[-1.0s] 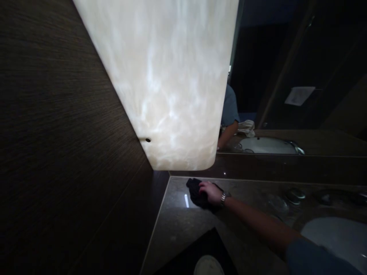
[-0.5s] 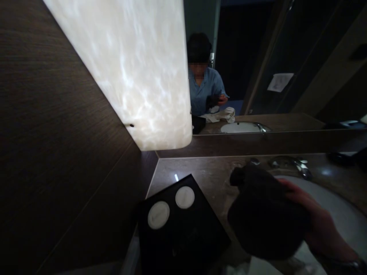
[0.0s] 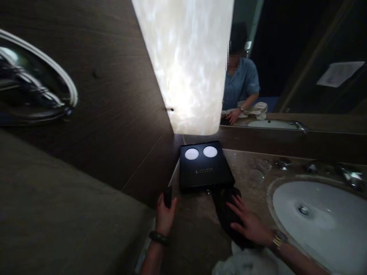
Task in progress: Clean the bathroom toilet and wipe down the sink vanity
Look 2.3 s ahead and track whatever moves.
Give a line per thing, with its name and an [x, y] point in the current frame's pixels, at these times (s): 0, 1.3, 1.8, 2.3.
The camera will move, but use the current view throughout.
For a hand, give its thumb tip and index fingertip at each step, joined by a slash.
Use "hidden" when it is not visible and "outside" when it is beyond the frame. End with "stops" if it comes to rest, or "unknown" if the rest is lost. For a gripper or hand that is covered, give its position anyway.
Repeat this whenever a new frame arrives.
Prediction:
dark cleaning cloth: [232, 214] [228, 238] stops
slim dark toiletry packet: [167, 197] [237, 199] [240, 205] [213, 202]
left hand: [174, 200]/[169, 193] [243, 199]/[234, 193] [208, 192]/[208, 194] [218, 224]/[217, 234]
right hand: [232, 229]/[228, 208] [261, 212]/[253, 207] [243, 211]/[242, 196] [218, 205]/[214, 196]

